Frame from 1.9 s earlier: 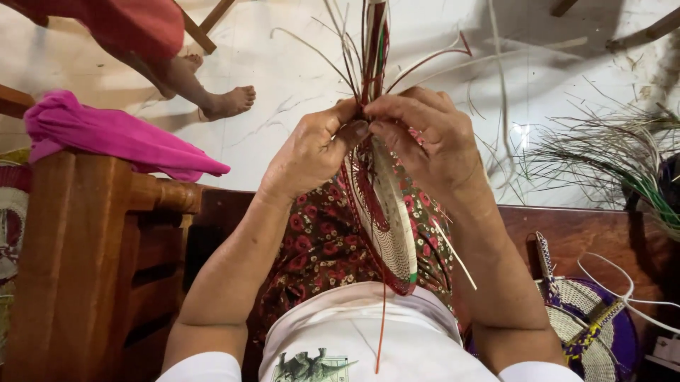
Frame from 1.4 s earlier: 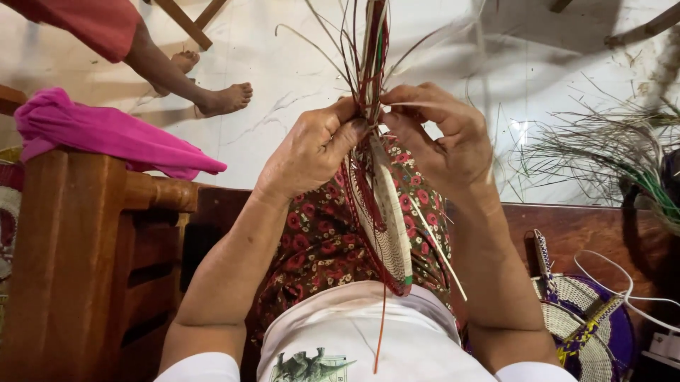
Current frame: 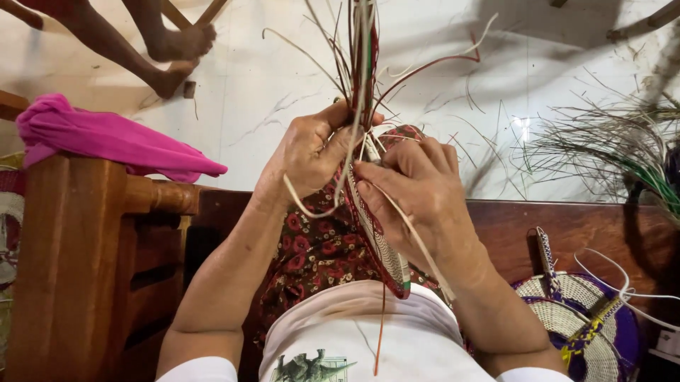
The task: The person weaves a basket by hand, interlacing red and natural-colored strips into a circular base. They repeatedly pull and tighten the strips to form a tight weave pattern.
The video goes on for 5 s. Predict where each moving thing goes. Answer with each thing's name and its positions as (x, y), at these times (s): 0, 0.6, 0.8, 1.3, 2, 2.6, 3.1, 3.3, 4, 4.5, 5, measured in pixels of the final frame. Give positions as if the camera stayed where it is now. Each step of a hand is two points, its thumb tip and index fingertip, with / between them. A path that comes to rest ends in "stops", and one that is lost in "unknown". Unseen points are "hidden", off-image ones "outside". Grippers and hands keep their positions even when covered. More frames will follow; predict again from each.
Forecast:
red and cream woven basket base with bundled strips: (364, 207) (367, 198) (367, 198) (353, 190) (325, 198) (324, 198) (316, 194) (317, 195) (321, 192) (325, 194) (330, 191)
left hand: (359, 131)/(376, 131) (355, 135)/(375, 122) (354, 136)/(374, 117) (348, 114)/(369, 100) (343, 125)/(363, 117) (339, 123)/(356, 116) (335, 126)/(352, 127) (334, 127)/(349, 124) (335, 126)/(351, 120) (337, 136)/(351, 131) (328, 130)/(347, 127)
right hand: (361, 183)/(358, 170) (370, 175)/(371, 178) (373, 181)/(371, 187) (387, 142)/(368, 111) (350, 121)/(345, 108) (351, 124)/(352, 110) (325, 183)/(322, 171) (321, 178)/(333, 179) (352, 158)/(336, 148) (340, 155)/(336, 148) (341, 188)/(334, 178)

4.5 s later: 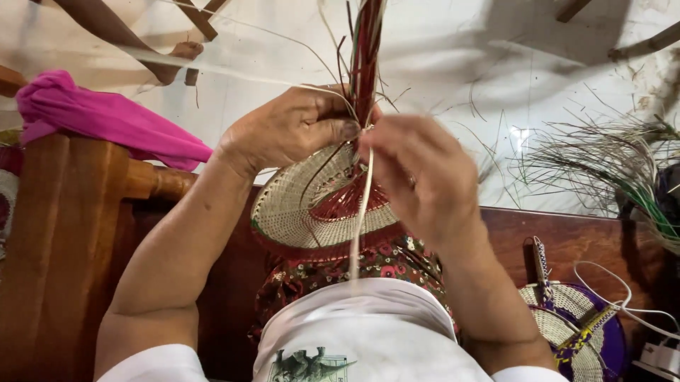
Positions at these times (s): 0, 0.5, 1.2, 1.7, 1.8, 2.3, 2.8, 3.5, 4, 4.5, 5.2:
red and cream woven basket base with bundled strips: (345, 189) (349, 187) (352, 191) (356, 192) (359, 192) (356, 189) (350, 187) (353, 190) (361, 182) (367, 208) (376, 208)
left hand: (360, 131)/(373, 128) (352, 125)/(370, 123) (366, 131)/(383, 131) (370, 136)/(383, 126) (369, 141)/(382, 131) (351, 140)/(356, 143) (360, 135)/(352, 145) (357, 145)/(347, 153) (329, 130)/(341, 103) (330, 149)/(349, 133) (349, 146)/(352, 138)
right hand: (366, 150)/(362, 143) (362, 184)/(356, 173) (389, 163)/(381, 158) (374, 166)/(371, 163) (381, 155)/(368, 140) (370, 142)/(368, 116) (361, 196)/(355, 197) (370, 156)/(358, 159) (403, 174)/(390, 154) (365, 160)/(361, 129) (360, 118)/(350, 110)

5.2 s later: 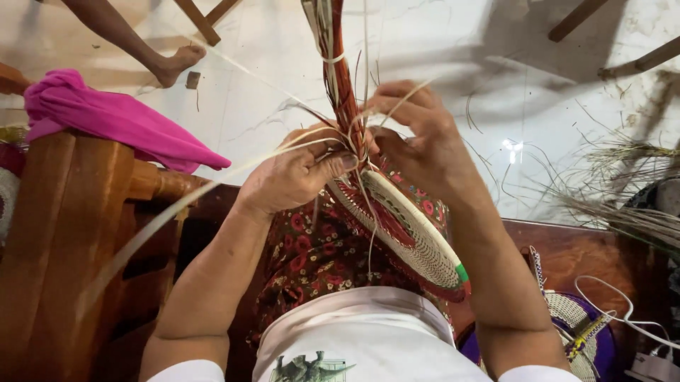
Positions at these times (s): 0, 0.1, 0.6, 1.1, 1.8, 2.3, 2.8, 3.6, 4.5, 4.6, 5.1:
left hand: (365, 154)/(367, 146) (356, 159)/(364, 141) (360, 159)/(376, 136) (362, 150)/(375, 142) (355, 152)/(369, 144) (359, 148)/(380, 134) (360, 151)/(371, 139) (365, 136)/(379, 117) (372, 143)/(382, 128) (372, 140)/(382, 120) (374, 141)/(390, 122)
right hand: (373, 127)/(364, 119) (384, 143)/(373, 126) (381, 127)/(377, 132) (374, 153)/(373, 147) (383, 154)/(377, 139) (380, 164)/(383, 177) (410, 157)/(396, 142) (378, 151)/(384, 140) (397, 167)/(388, 167) (405, 173)/(390, 171) (396, 156)/(400, 158)

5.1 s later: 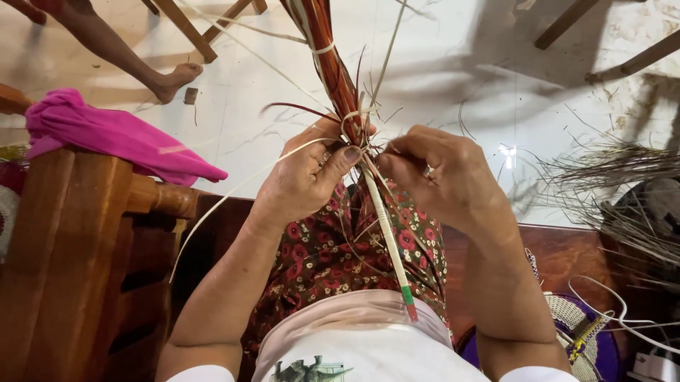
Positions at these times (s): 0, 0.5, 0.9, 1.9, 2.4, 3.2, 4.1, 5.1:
red and cream woven basket base with bundled strips: (380, 212) (384, 213) (386, 214) (391, 221) (392, 222) (392, 220) (396, 221) (390, 218)
left hand: (358, 148)/(373, 130) (354, 143)/(371, 124) (361, 153)/(376, 127) (374, 167)/(374, 154) (373, 161)/(374, 155) (373, 150)/(379, 146) (375, 152)/(388, 155) (368, 150)/(379, 141)
right hand: (380, 162)/(384, 164) (386, 160)/(377, 153) (386, 162)/(377, 158) (387, 182)/(382, 186) (393, 192)/(379, 187) (412, 190)/(390, 190) (404, 168)/(396, 168) (395, 171)/(380, 169)

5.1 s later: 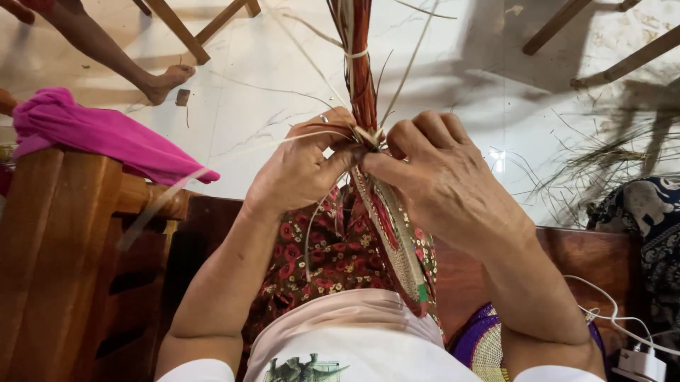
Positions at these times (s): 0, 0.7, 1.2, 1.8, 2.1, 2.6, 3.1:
left hand: (361, 148)/(371, 140) (368, 150)/(375, 148) (370, 149)/(388, 138) (370, 149)/(377, 151) (367, 150)/(375, 154) (363, 159)/(377, 152) (363, 158)/(378, 146)
right hand: (387, 169)/(373, 166) (389, 165)/(394, 150) (390, 163)/(398, 152) (411, 145)/(430, 136) (397, 172)/(397, 158) (399, 171)/(400, 163) (389, 149)/(398, 147)

